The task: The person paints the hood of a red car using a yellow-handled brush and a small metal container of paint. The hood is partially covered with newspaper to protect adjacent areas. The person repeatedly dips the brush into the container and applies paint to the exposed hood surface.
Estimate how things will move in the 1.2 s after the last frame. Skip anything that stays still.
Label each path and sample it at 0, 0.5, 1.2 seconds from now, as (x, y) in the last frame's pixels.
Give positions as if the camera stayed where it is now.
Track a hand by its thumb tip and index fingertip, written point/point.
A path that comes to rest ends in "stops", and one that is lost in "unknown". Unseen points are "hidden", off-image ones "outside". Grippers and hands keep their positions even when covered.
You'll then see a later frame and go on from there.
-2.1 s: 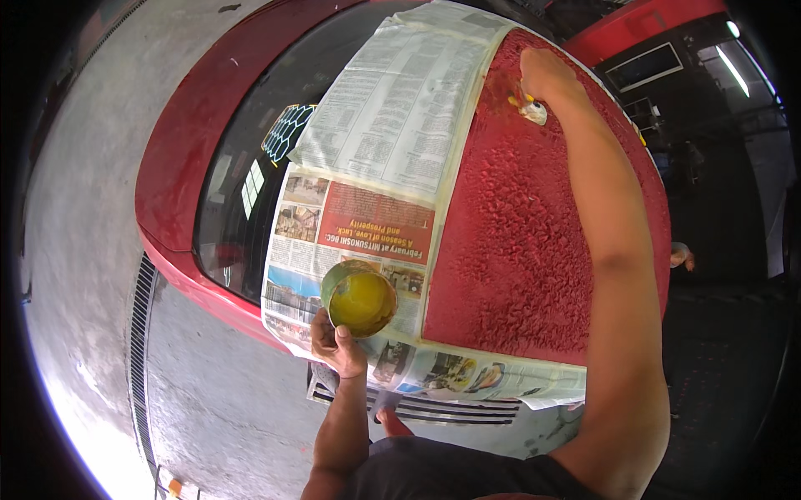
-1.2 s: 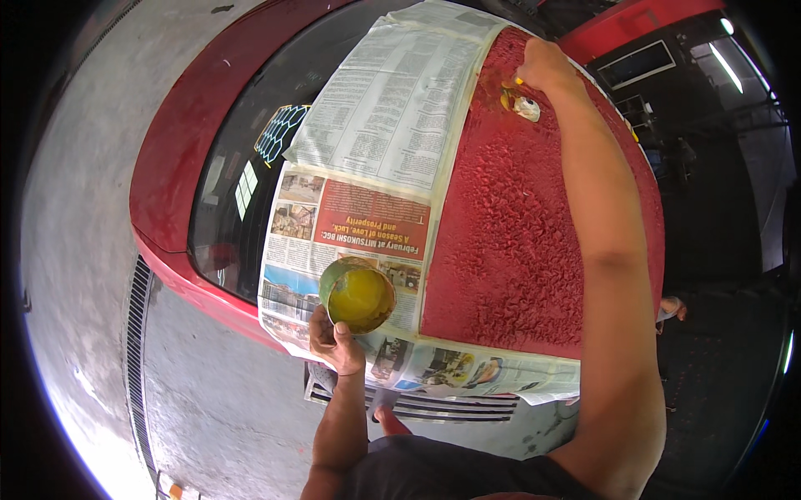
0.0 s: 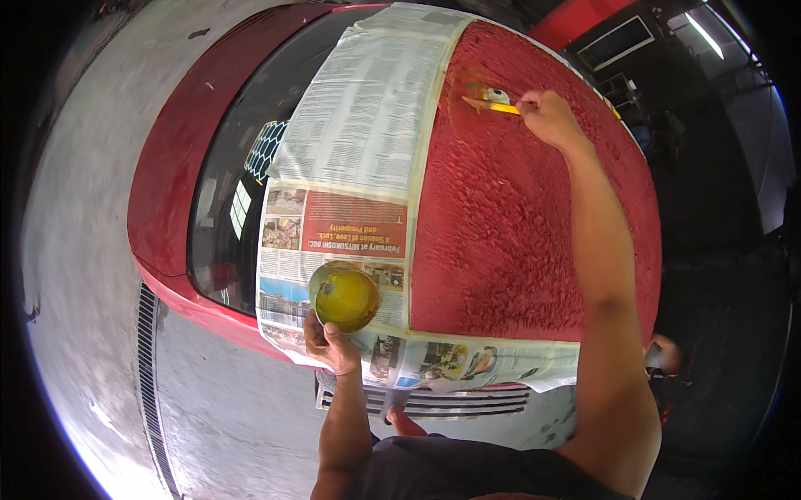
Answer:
yellow-handled paintbrush: (497, 106) (543, 109) (516, 76)
right hand: (527, 110)/(524, 108) (555, 118)/(557, 110) (534, 83)/(533, 79)

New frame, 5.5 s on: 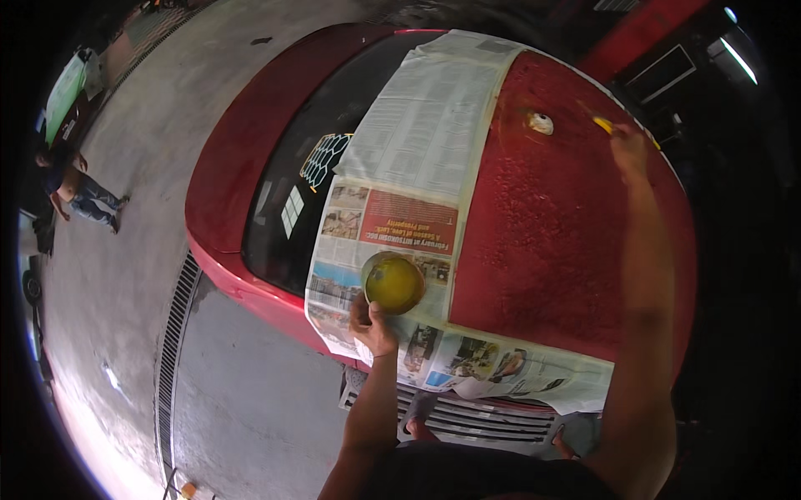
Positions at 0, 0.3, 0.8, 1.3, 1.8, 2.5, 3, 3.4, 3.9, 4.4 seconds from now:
yellow-handled paintbrush: (601, 122) (535, 99) (525, 132) (510, 116) (507, 135) (538, 148) (531, 103) (535, 104) (547, 144) (535, 162)
right hand: (617, 135)/(620, 132) (550, 104)/(550, 98) (543, 125)/(541, 122) (524, 105)/(526, 104) (527, 125)/(525, 126) (554, 133)/(553, 135) (537, 97)/(545, 91) (540, 85)/(546, 92) (558, 132)/(558, 132) (549, 158)/(549, 153)

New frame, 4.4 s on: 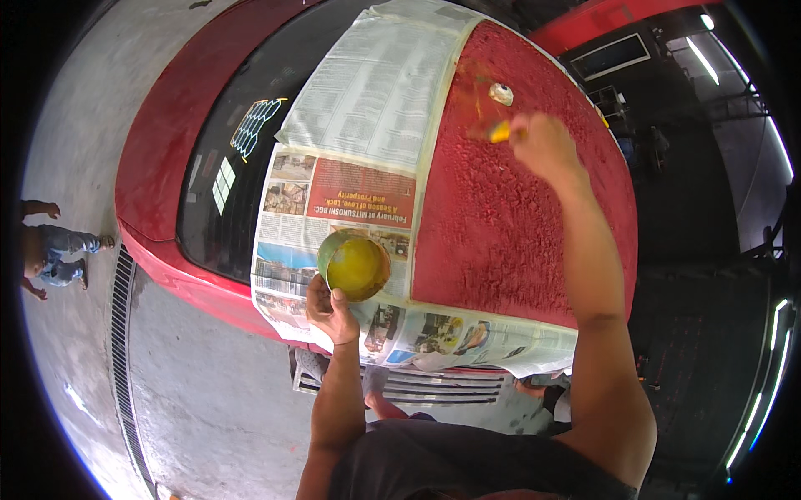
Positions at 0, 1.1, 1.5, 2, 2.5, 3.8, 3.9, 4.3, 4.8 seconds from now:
small green metal can: (354, 264) (351, 264) (351, 265) (343, 259) (328, 250) (504, 336) (507, 338) (535, 338) (591, 331)
yellow-handled paintbrush: (498, 132) (484, 83) (470, 126) (511, 168) (609, 293) (635, 352) (634, 359) (634, 360) (641, 348)
left hand: (336, 292)/(325, 275) (334, 289)/(322, 273) (332, 290)/(322, 274) (322, 282)/(317, 271) (304, 272)/(313, 265) (504, 362)/(475, 340) (507, 361)/(478, 341) (533, 352)/(508, 342) (595, 339)/(571, 332)
right hand: (514, 130)/(513, 125) (500, 86)/(501, 78) (490, 128)/(494, 124) (532, 182)/(531, 176) (613, 318)/(606, 314) (629, 370)/(625, 365) (629, 375)/(624, 371) (631, 380)/(623, 376) (637, 366)/(636, 358)

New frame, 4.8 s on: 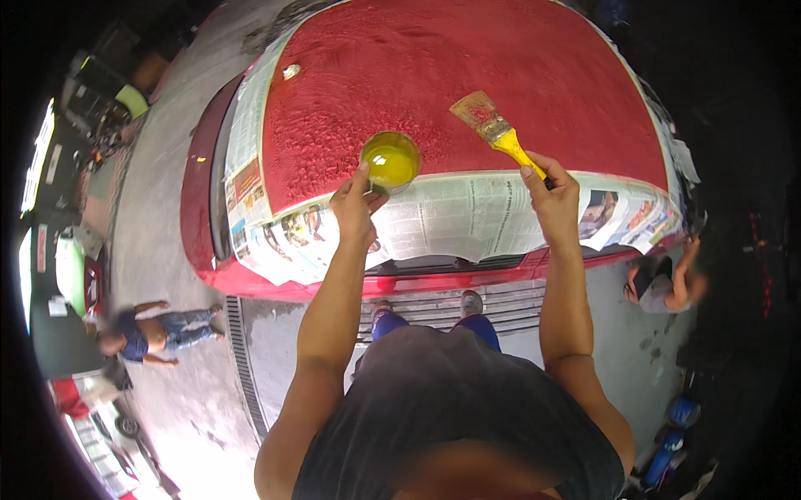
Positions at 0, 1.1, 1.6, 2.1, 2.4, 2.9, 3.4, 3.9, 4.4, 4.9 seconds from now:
small green metal can: (389, 161) (419, 139) (341, 172) (344, 181) stops
yellow-handled paintbrush: (503, 137) (484, 128) (460, 37) (412, 30) (391, 30) (388, 34) (426, 31) (419, 31) (443, 35) (440, 30)
left hand: (361, 166)/(368, 175) (401, 141)/(403, 154) (332, 190)/(338, 192) (333, 198)/(337, 199) stops
right hand: (524, 166)/(524, 156) (511, 145)/(506, 139) (480, 49)/(478, 48) (425, 32)/(424, 32) (401, 29)/(405, 27) (394, 28)/(400, 20) (451, 30)/(437, 24) (441, 33)/(430, 25) (460, 32)/(453, 25) (459, 33)/(454, 29)

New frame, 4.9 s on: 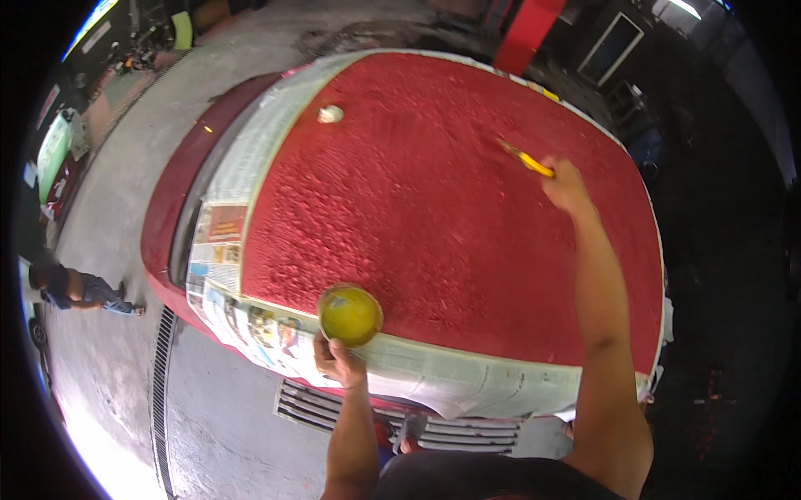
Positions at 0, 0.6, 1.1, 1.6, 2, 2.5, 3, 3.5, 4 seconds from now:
small green metal can: (349, 315) (355, 308) (464, 325) (528, 349) (536, 362) (494, 321) (347, 299) (358, 310) (362, 312)
yellow-handled paintbrush: (528, 160) (578, 267) (553, 356) (562, 372) (558, 368) (573, 333) (534, 158) (529, 138) (546, 155)
left hand: (330, 338)/(329, 324) (330, 323)/(335, 317) (441, 326)/(428, 326) (526, 352)/(502, 346) (537, 360)/(512, 357) (475, 323)/(465, 328) (328, 324)/(333, 313) (338, 335)/(336, 320) (347, 337)/(340, 321)
right hand: (548, 176)/(544, 166) (590, 299)/(591, 292) (573, 377)/(573, 354) (573, 388)/(573, 372) (565, 385)/(563, 374) (582, 357)/(579, 346) (546, 172)/(543, 173) (539, 147)/(540, 141) (561, 168)/(556, 154)

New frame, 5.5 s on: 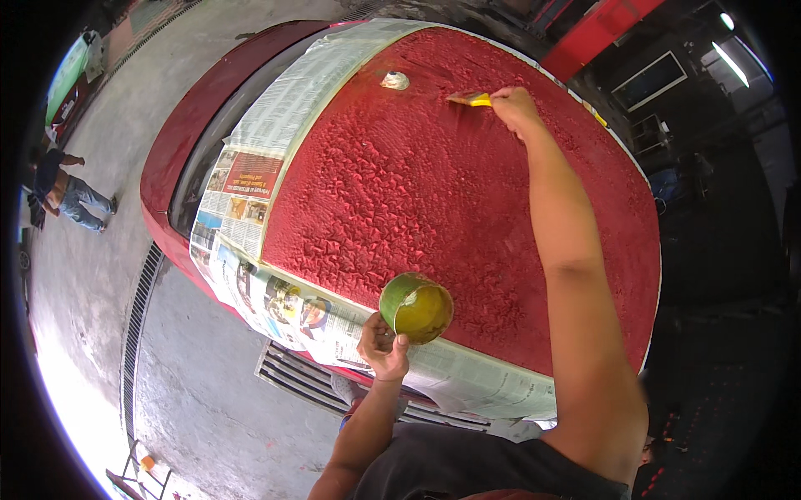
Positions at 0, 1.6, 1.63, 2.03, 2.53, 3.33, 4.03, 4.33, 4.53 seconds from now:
small green metal can: (416, 309) (406, 306) (406, 306) (405, 304) (401, 302) (381, 292) (373, 279) (379, 321) (375, 352)
yellow-handled paintbrush: (476, 99) (551, 149) (548, 141) (592, 199) (583, 194) (639, 267) (611, 383) (604, 379) (576, 378)
left hand: (406, 335)/(383, 312) (392, 333)/(375, 311) (391, 333)/(375, 310) (389, 330)/(374, 309) (382, 330)/(371, 307) (360, 316)/(361, 303) (355, 299)/(355, 291) (356, 356)/(351, 323) (354, 387)/(347, 350)
right hand: (497, 104)/(499, 103) (565, 163)/(565, 153) (562, 154)/(562, 144) (605, 206)/(604, 200) (598, 199)/(591, 201) (636, 281)/(638, 279) (605, 401)/(606, 394) (594, 396)/(599, 388) (562, 401)/(569, 389)

